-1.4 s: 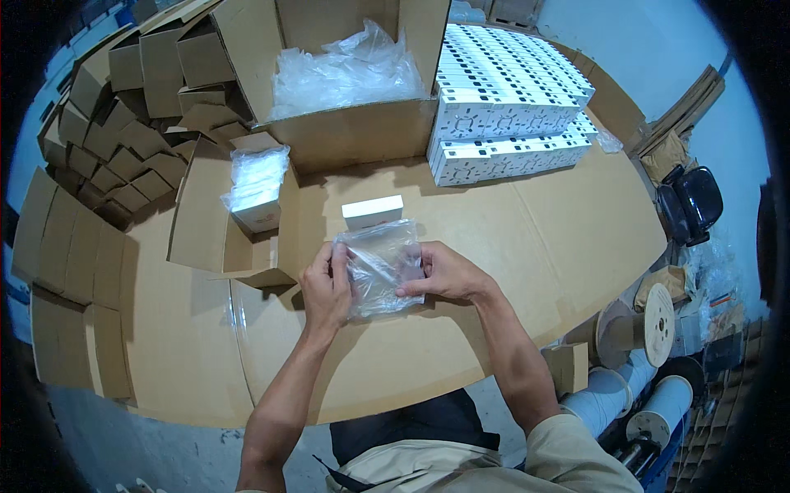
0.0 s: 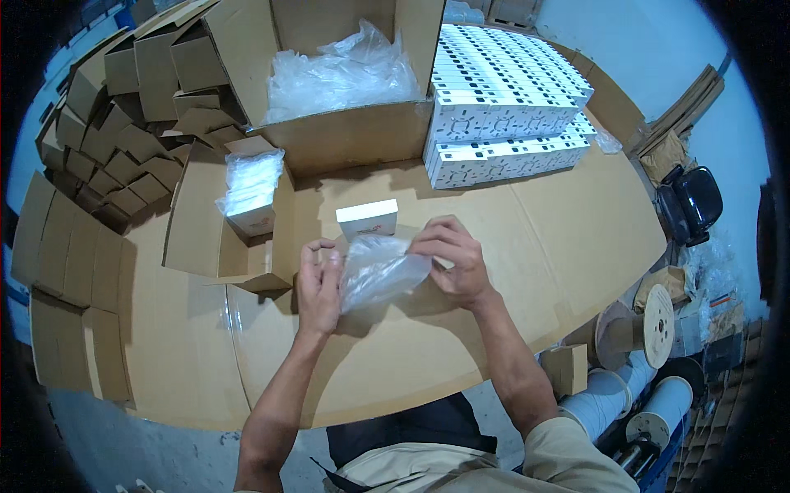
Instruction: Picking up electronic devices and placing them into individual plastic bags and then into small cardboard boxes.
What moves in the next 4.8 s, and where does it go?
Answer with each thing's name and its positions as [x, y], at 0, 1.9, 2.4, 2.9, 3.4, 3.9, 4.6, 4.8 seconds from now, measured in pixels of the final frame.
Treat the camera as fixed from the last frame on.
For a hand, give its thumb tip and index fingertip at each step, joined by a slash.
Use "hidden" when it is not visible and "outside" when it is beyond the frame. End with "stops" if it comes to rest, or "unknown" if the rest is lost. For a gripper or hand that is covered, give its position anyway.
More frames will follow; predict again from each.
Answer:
clear plastic bag: [380, 271] [377, 271] [389, 255] [377, 271] [386, 277] [387, 279] [373, 279] [365, 278]
left hand: [331, 255]/[340, 254] [349, 259]/[351, 261] [359, 265]/[338, 246] [375, 272]/[370, 269] [375, 269]/[374, 268] [376, 271]/[373, 268] [372, 267]/[363, 261] [387, 283]/[363, 259]
right hand: [420, 259]/[409, 251] [408, 242]/[407, 253] [420, 236]/[415, 251] [392, 257]/[389, 248] [415, 233]/[410, 224] [401, 254]/[403, 231] [385, 268]/[387, 254] [377, 263]/[376, 254]

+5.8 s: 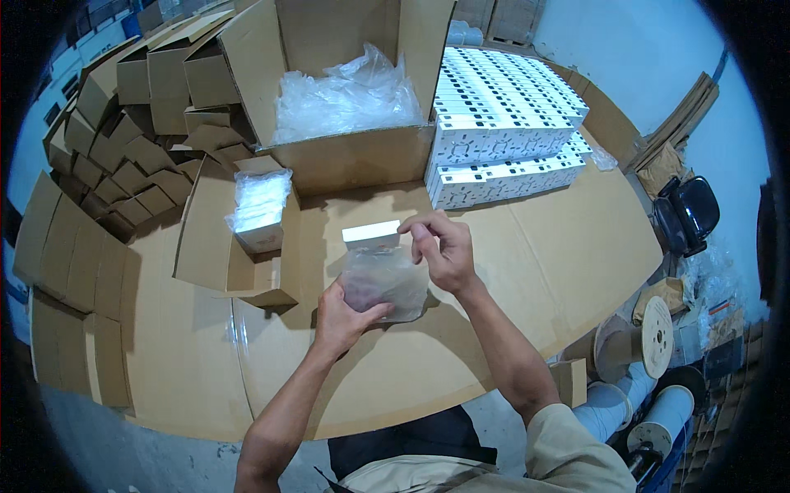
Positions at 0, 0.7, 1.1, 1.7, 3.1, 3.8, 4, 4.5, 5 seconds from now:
clear plastic bag: [384, 285] [373, 274] [374, 276] [372, 276] [375, 282] [367, 283] [370, 276] [364, 272] [364, 263]
white square electronic device with logo: [372, 239] [372, 237] [384, 205] [379, 218] [380, 249] [364, 252] [367, 260] [366, 277] [367, 269]
left hand: [392, 307]/[372, 278] [383, 298]/[359, 274] [385, 299]/[360, 274] [383, 299]/[360, 271] [384, 297]/[362, 267] [350, 265]/[351, 259] [356, 267]/[353, 260] [346, 263]/[345, 258] [339, 260]/[346, 252]
right hand: [412, 234]/[404, 236] [405, 242]/[388, 221] [410, 217]/[419, 197] [414, 216]/[423, 210] [405, 228]/[414, 221] [380, 255]/[383, 264] [383, 250]/[379, 251] [383, 250]/[378, 247] [388, 244]/[377, 244]

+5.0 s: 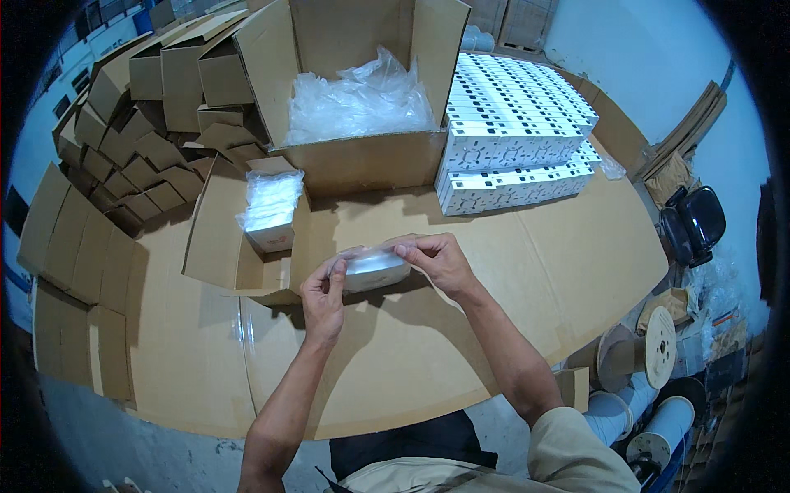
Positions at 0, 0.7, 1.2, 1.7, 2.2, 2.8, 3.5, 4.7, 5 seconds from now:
clear plastic bag: [373, 266] [375, 271] [375, 267] [374, 266] [372, 269] [388, 268] [376, 270] [356, 209] [300, 187]
white square electronic device with logo: [375, 272] [376, 275] [377, 274] [375, 273] [375, 273] [388, 269] [376, 272] [356, 212] [302, 189]
left hand: [348, 262]/[355, 254] [359, 272]/[361, 264] [351, 262]/[340, 272] [350, 258]/[337, 256] [351, 261]/[330, 251] [372, 278]/[373, 261] [368, 276]/[358, 253] [371, 347]/[345, 312] [369, 354]/[353, 324]
right hand: [397, 248]/[387, 247] [398, 272]/[391, 263] [394, 262]/[409, 263] [403, 275]/[390, 261] [400, 273]/[387, 252] [398, 272]/[390, 254] [397, 273]/[390, 254] [388, 227]/[388, 210] [333, 204]/[332, 188]

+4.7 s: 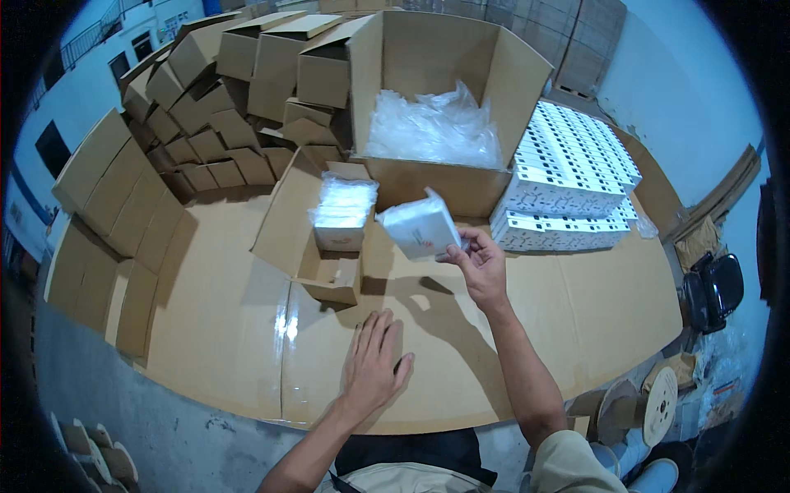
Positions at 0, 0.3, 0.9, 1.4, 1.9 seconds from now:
clear plastic bag: [420, 228] [374, 197] [340, 226] [334, 236] [336, 236]
white square electronic device with logo: [420, 230] [375, 199] [341, 228] [336, 239] [336, 238]
right hand: [446, 250]/[448, 234] [403, 219]/[403, 205] [369, 230]/[370, 212] [360, 240]/[347, 229] [358, 247]/[353, 230]

